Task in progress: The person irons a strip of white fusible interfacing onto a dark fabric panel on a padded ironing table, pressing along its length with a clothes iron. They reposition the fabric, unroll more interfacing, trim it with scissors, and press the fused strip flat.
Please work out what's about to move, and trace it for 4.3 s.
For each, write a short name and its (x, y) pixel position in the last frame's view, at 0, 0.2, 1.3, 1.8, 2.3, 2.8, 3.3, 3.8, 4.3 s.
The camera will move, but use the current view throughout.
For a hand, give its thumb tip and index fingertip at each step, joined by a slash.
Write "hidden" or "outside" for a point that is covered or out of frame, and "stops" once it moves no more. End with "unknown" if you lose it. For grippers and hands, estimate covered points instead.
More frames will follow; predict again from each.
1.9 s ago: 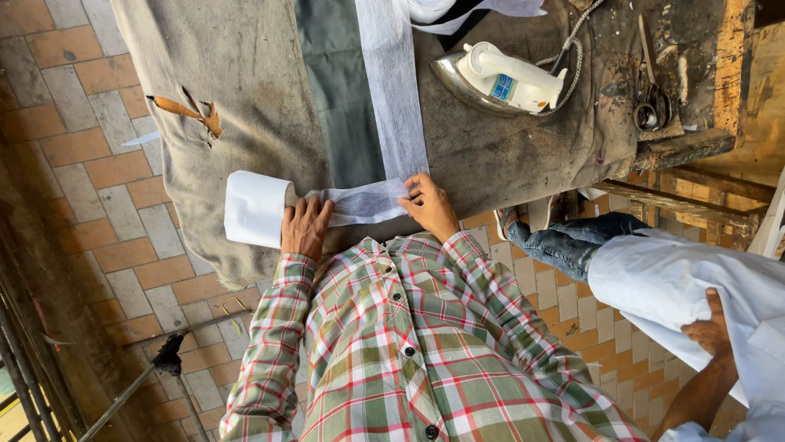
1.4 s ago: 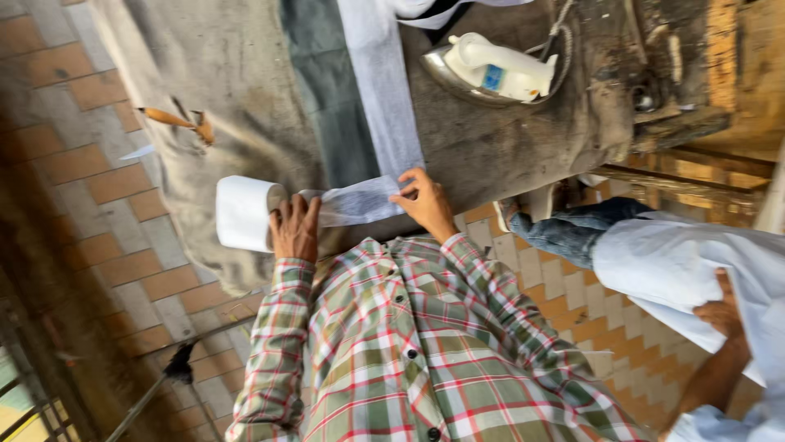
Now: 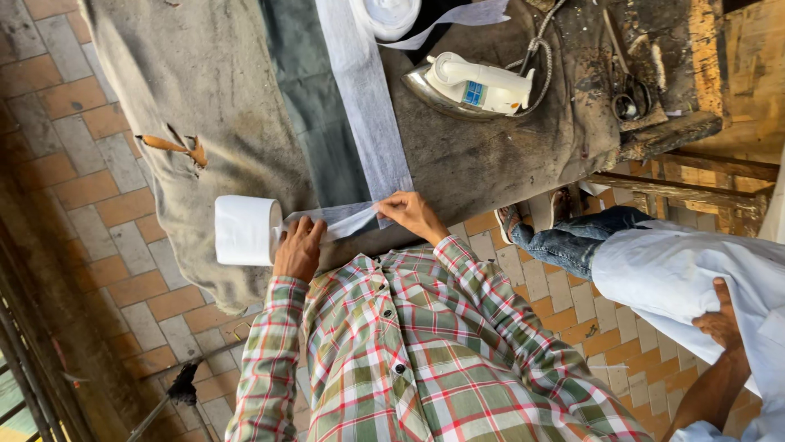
left hand: (316, 241)/(321, 232) (315, 234)/(316, 228) (297, 222)/(295, 206) (328, 238)/(324, 221) (297, 233)/(304, 203) (337, 250)/(330, 232) (304, 232)/(315, 208) (302, 234)/(310, 211) (332, 241)/(325, 217)
right hand: (376, 204)/(374, 208) (370, 194)/(371, 205) (378, 215)/(373, 192) (377, 213)/(383, 209) (375, 217)/(381, 213) (375, 217)/(376, 211) (373, 217)/(366, 199) stops

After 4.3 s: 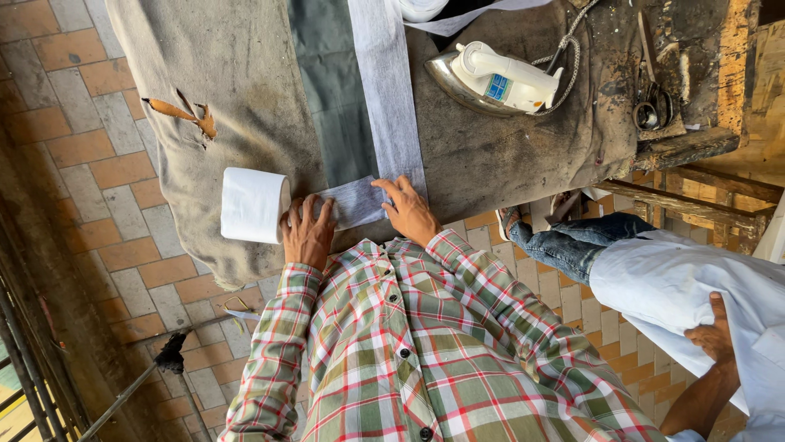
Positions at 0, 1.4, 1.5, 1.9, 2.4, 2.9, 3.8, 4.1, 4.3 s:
white clothes iron: (495, 81) (495, 81) (495, 81) (478, 73) (480, 104) (412, 195) (406, 213) (407, 201) (423, 194)
left hand: (336, 223)/(330, 199) (317, 213)/(327, 195) (318, 208)/(328, 188) (317, 219)/(325, 197) (327, 213)/(337, 193) (338, 220)/(341, 201) (329, 244)/(321, 215) (326, 234)/(319, 200) (332, 222)/(323, 190)
right hand: (382, 204)/(372, 180) (386, 209)/(371, 178) (388, 209)/(369, 174) (480, 105)/(509, 48) (465, 123)/(485, 104) (403, 219)/(423, 198) (387, 243)/(404, 232) (393, 222)/(406, 215) (421, 218)/(436, 200)

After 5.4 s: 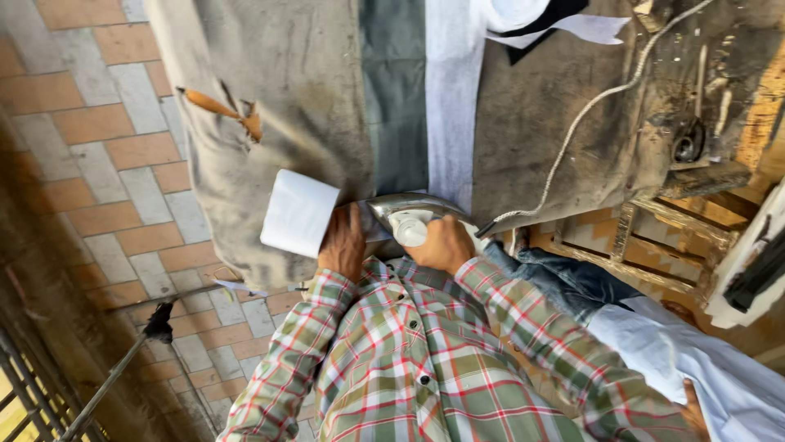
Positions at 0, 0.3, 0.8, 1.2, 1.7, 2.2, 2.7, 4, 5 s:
white clothes iron: (421, 222) (421, 222) (422, 238) (407, 234) (407, 244) (407, 250) (407, 249) (408, 234) (564, 153)
left hand: (355, 237)/(351, 204) (354, 234)/(349, 200) (357, 216)/(352, 187) (355, 225)/(354, 192) (366, 240)/(350, 238) (369, 249)/(365, 245) (363, 255)/(367, 245) (376, 278)/(365, 239) (378, 189)/(362, 183)
right hand: (405, 238)/(418, 230) (403, 237)/(414, 227) (405, 242)/(429, 248) (389, 247)/(408, 251) (395, 268)/(416, 263) (397, 273)/(420, 261) (397, 274)/(420, 265) (394, 253)/(413, 245) (551, 178)/(561, 136)

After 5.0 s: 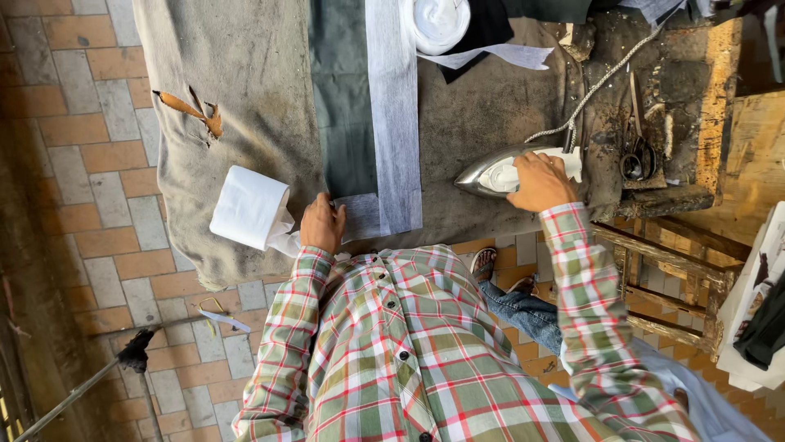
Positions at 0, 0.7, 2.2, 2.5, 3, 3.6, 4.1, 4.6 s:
dark fabric panel with white interfacing: (365, 110) (380, 64) (513, 132) (468, 183) (443, 144) (397, 225) (461, 164) outside
left hand: (345, 206)/(330, 200) (377, 200)/(362, 168) (332, 141)/(316, 132) (312, 189)/(293, 164) (291, 166)/(277, 162) (386, 217)/(392, 209) (379, 177)/(388, 175) (327, 233)/(326, 224)
right hand: (511, 201)/(518, 163) (413, 213)/(392, 185) (694, 139)/(690, 157) (659, 158)/(668, 170) (605, 102)/(608, 119) (385, 188)/(372, 129) (473, 123)/(472, 98) outside

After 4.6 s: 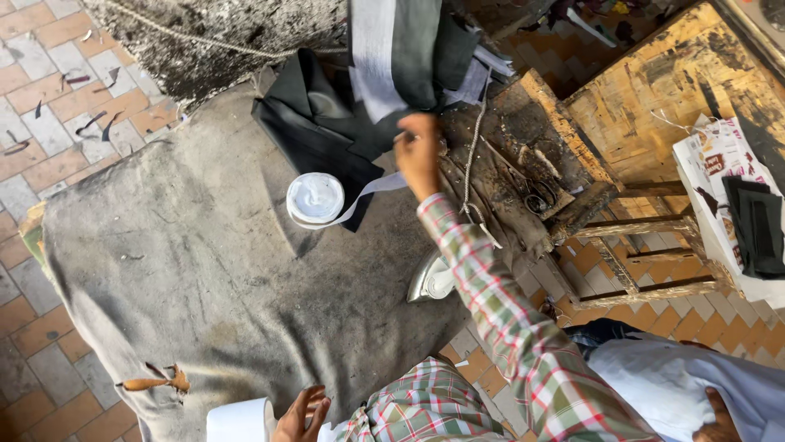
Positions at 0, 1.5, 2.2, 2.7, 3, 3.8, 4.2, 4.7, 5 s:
white clothes iron: (437, 277) (437, 277) (470, 209) (489, 193) stops
wide roll of white interfacing: (239, 422) (239, 422) (239, 422) (239, 422) (239, 422) (239, 422) (239, 422) (233, 428) outside
plain dark fabric panel: (313, 141) (324, 343) (305, 360) (348, 362) (387, 342) (293, 294) (293, 310) (312, 305) (314, 306)
left hand: (324, 400)/(320, 389) (318, 403)/(300, 395) (302, 406)/(276, 390) (386, 395)/(374, 363) (394, 372)/(368, 350) (229, 363)/(243, 342) (279, 354)/(278, 335) (271, 421)/(197, 418) (216, 439)/outside
right hand: (398, 131)/(403, 118) (402, 315)/(397, 276) (466, 241)/(472, 206) (445, 277)/(422, 218) (420, 336)/(419, 318) (435, 271)/(414, 270) (380, 319)/(370, 302) (362, 327)/(350, 314) (309, 370)/(286, 354)

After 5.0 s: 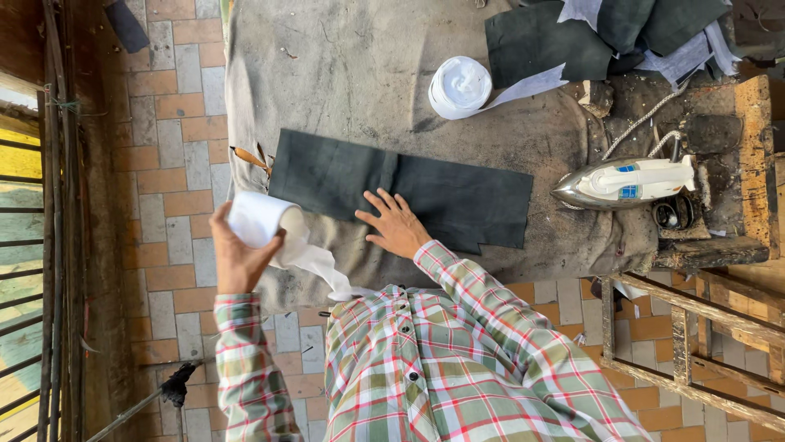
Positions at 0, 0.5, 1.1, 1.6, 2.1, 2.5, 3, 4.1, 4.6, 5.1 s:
wide roll of white interfacing: (266, 225) (296, 148) (291, 124) (279, 124) (286, 136) stops
plain dark fabric panel: (400, 190) (391, 224) stops
left hand: (283, 235)/(226, 201) (319, 168)/(258, 113) (314, 140)/(271, 107) (309, 149)/(260, 117) (391, 206)/(403, 173) (396, 240)/(402, 180) (356, 212)/(348, 204) (352, 230)/(350, 211) (345, 259)/(342, 253) (339, 262)/(331, 241)
right hand: (369, 238)/(359, 213) (372, 227)/(382, 174) (498, 242)/(486, 215) (494, 240)/(498, 224) (452, 232)/(456, 223) (508, 221)/(506, 203) (538, 216)/(534, 206) (506, 219)/(531, 203) (475, 220)/(473, 204) (519, 204)/(527, 200)

